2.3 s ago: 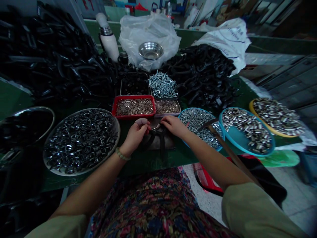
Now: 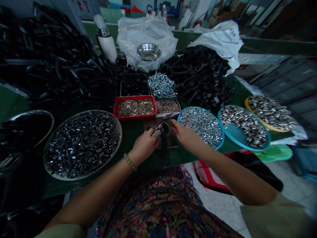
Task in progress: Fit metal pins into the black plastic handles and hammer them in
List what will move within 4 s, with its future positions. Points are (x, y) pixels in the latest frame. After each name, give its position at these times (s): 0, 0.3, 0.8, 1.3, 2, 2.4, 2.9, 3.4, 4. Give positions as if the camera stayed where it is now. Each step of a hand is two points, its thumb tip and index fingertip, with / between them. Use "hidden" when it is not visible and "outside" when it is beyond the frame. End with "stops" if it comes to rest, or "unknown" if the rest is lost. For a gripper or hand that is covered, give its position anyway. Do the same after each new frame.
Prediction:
wooden-handled hammer: (171, 125) (172, 124) (171, 135) (195, 127) (192, 129) (193, 129) (190, 131) (189, 132) (186, 132)
left hand: (157, 141)/(160, 135) (157, 141)/(160, 135) (157, 107)/(157, 107) (167, 106)/(166, 106) (168, 106)/(168, 107) (169, 102)/(169, 102) (162, 131)/(164, 129) (162, 132)/(160, 132) (162, 131)/(159, 132)
right hand: (174, 129)/(169, 122) (175, 127)/(171, 120) (172, 139)/(168, 131) (191, 130)/(187, 123) (189, 132)/(186, 124) (190, 131)/(186, 124) (188, 134)/(185, 127) (189, 136)/(185, 128) (186, 136)/(183, 130)

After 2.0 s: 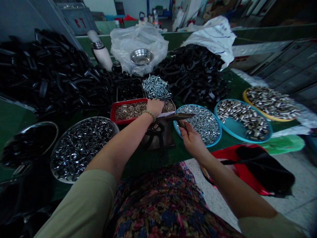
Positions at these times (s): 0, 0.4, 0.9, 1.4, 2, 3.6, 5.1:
wooden-handled hammer: (182, 126) (183, 125) (182, 128) (182, 129) (181, 129) (204, 128) (204, 128)
assembled black hand gripper: (156, 132) (156, 132) (159, 133) (159, 132) (158, 132) hidden (160, 143)
left hand: (162, 106)/(162, 107) (162, 102)/(162, 102) (157, 130)/(158, 128) (157, 132)/(156, 131) (158, 131)/(155, 132) (41, 130)/(35, 130) (153, 157)/(158, 150)

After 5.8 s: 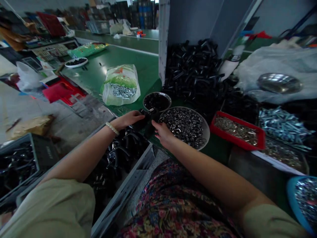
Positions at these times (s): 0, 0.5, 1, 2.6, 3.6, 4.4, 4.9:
assembled black hand gripper: (151, 124) (145, 125) (93, 179) hidden hidden hidden hidden
assembled black hand gripper: (141, 121) (137, 130) (82, 186) hidden hidden hidden hidden
silver bolt: hidden hidden hidden hidden (308, 165) (275, 186) (264, 180)
small black knob: hidden hidden hidden hidden (299, 155) (266, 187) (271, 192)
left hand: (146, 116)/(145, 120) (139, 122)/(143, 129) (73, 177)/(91, 178) (246, 104)/(238, 104) (299, 155)/(293, 148) (276, 194)/(269, 185) (203, 134)/(199, 133)
right hand: (151, 120)/(151, 122) (141, 121)/(141, 118) (100, 181)/(105, 158) (288, 131)/(279, 129) (303, 162)/(298, 162) (278, 188)/(269, 185) (272, 191)/(267, 186)

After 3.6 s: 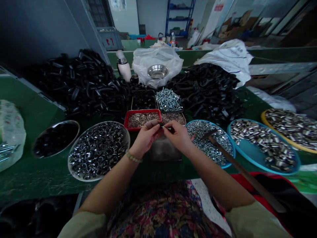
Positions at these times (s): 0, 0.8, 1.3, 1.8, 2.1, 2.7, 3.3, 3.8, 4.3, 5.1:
silver bolt: (167, 128) (161, 156) (156, 156) (177, 154) (222, 162) (203, 158) (197, 159) (183, 150) (182, 146) (170, 147)
small black knob: (161, 125) (158, 161) (162, 161) (181, 162) (226, 166) (205, 166) (203, 164) (189, 156) (189, 153) (172, 154)
left hand: (160, 125)/(159, 121) (159, 164)/(158, 158) (117, 143)/(117, 143) (180, 160)/(175, 146) (204, 151)/(205, 150) (204, 152)/(205, 149) (190, 157)/(192, 159) (176, 154)/(188, 157) unknown
right hand: (165, 128)/(164, 129) (162, 155)/(163, 154) (161, 161)/(161, 158) (183, 168)/(176, 159) (226, 169)/(225, 162) (207, 169)/(204, 162) (200, 167)/(197, 159) (188, 159)/(187, 153) (190, 154)/(189, 149) (177, 162)/(168, 155)

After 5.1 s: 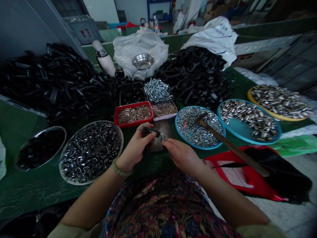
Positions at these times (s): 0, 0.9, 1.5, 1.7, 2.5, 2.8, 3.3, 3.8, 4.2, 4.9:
wooden-handled hammer: (221, 139) (221, 139) (221, 139) (221, 139) (221, 139) (221, 139) (221, 139) (221, 139) (222, 140) (170, 135)
silver bolt: (161, 138) (167, 145) hidden hidden hidden hidden hidden hidden hidden hidden
small black knob: (164, 143) (172, 152) (174, 153) (175, 154) hidden hidden hidden hidden hidden hidden
curved black plastic handle: (150, 132) (149, 140) (161, 144) (163, 149) (159, 141) (159, 140) (157, 139) (159, 138) (159, 139) (158, 137)
left hand: (157, 133)/(152, 126) (154, 136)/(157, 130) (169, 153)/(167, 137) (173, 159)/(167, 138) (160, 145)/(163, 134) (160, 146)/(163, 136) (160, 146)/(158, 130) (161, 145)/(158, 130) (161, 145)/(158, 130) (160, 144)/(156, 128)
right hand: (170, 151)/(160, 145) (177, 154)/(169, 149) (175, 156)/(170, 149) (177, 155)/(173, 143) (142, 112)/(142, 112) (141, 111)/(140, 111) (143, 112)/(141, 112) (163, 130)/(163, 132) (189, 128)/(190, 121) (174, 136)/(169, 129)

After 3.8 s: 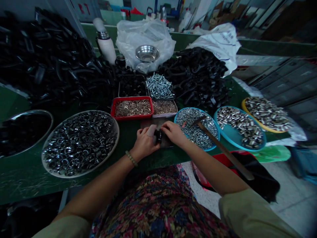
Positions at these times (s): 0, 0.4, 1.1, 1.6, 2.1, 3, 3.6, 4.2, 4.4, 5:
wooden-handled hammer: (218, 144) (217, 144) (171, 133) (208, 127) (223, 142) stops
curved black plastic handle: (157, 136) (158, 136) (156, 134) (159, 138) (162, 123) (147, 126) (146, 130) (149, 131) (151, 132) (161, 126)
silver coil spring: hidden hidden hidden hidden hidden (181, 126) (157, 127) (157, 128) (158, 128) (154, 117)
left hand: (158, 142)/(157, 127) (158, 143)/(157, 127) (157, 142)/(156, 124) (158, 140)/(162, 132) (153, 114)/(163, 118) (154, 127)/(147, 120) (154, 132)/(146, 116) (157, 133)/(151, 115) (158, 133)/(154, 118) (161, 120)/(160, 119)
right hand: (162, 128)/(161, 130) (188, 129)/(189, 122) (174, 135)/(169, 128) (206, 133)/(207, 125) (223, 125)/(225, 125) (174, 129)/(173, 125) (156, 127)/(156, 125) (157, 118)/(163, 125) (157, 117)/(164, 126) (179, 93)/(182, 92)

